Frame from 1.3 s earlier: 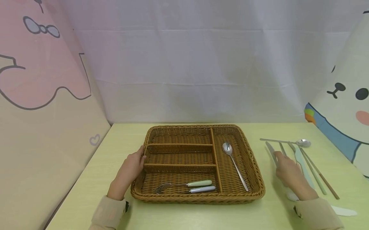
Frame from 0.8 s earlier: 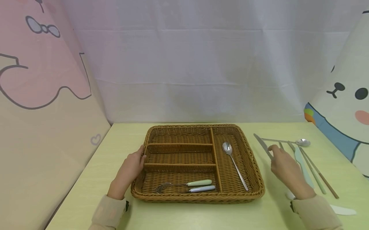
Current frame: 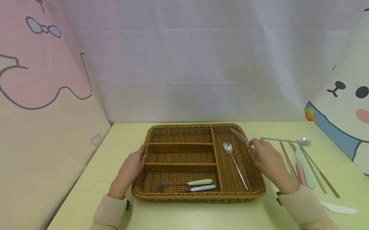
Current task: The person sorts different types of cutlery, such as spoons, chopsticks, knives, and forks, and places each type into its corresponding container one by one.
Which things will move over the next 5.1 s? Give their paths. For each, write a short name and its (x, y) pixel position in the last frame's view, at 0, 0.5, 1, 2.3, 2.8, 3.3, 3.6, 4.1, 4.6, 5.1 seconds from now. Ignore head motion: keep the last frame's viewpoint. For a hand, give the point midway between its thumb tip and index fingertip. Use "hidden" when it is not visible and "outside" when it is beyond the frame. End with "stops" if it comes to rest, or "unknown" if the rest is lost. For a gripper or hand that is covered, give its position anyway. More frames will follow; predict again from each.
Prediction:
gray table knife: (249, 145) (230, 144) (222, 146) (191, 158) (188, 160) stops
right hand: (254, 149) (236, 147) (224, 147) (195, 158) (193, 164) (193, 164) (193, 160) (206, 146) (232, 138) (255, 140)

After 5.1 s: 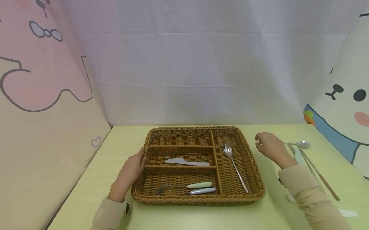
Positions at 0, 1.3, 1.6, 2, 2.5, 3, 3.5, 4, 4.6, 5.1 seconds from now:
green-handled metal chopstick: hidden (282, 152) (281, 154) (281, 156) (279, 156) (276, 151) (266, 143) (254, 136) (231, 132) (215, 132)
right hand: (255, 142) (287, 157) unknown

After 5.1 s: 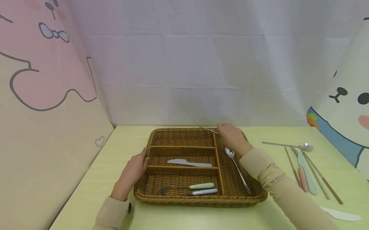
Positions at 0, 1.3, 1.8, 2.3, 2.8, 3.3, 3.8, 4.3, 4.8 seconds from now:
green-handled metal chopstick: (218, 133) (192, 139) (189, 143) hidden hidden hidden (201, 146) stops
right hand: (221, 135) (197, 143) (192, 146) (193, 148) (193, 145) (200, 138) (215, 132) (239, 132) (263, 138)

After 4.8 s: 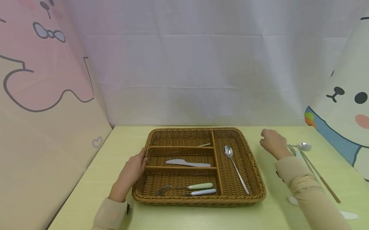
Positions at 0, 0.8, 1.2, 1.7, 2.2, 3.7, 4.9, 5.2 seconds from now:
brown-handled metal chopstick: hidden hidden (284, 150) (283, 150) (282, 148) (254, 133) (230, 136) (220, 135)
right hand: (262, 138) (285, 156) (289, 155) (288, 157) (285, 157) (256, 137) (218, 133) (210, 134)

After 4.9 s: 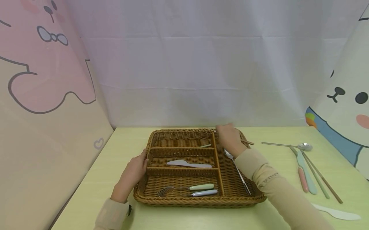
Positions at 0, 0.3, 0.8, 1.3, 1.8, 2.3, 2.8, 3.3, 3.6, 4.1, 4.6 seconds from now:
brown-handled metal chopstick: (231, 137) (221, 136) (209, 137) (198, 140) (194, 141) stops
right hand: (219, 134) (211, 135) (199, 136) (191, 141) (187, 143) (188, 145) (187, 146) (183, 148) (185, 149) (191, 145) (207, 139)

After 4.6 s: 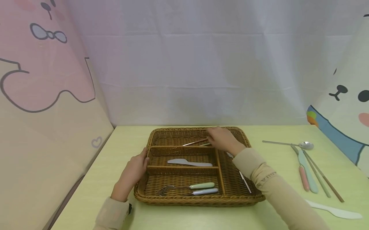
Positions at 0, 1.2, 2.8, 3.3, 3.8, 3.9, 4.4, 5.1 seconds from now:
pink-handled fork: (301, 167) hidden hidden hidden (300, 164) (300, 163) (289, 156) (266, 151)
right hand: (207, 138) (270, 139) unknown

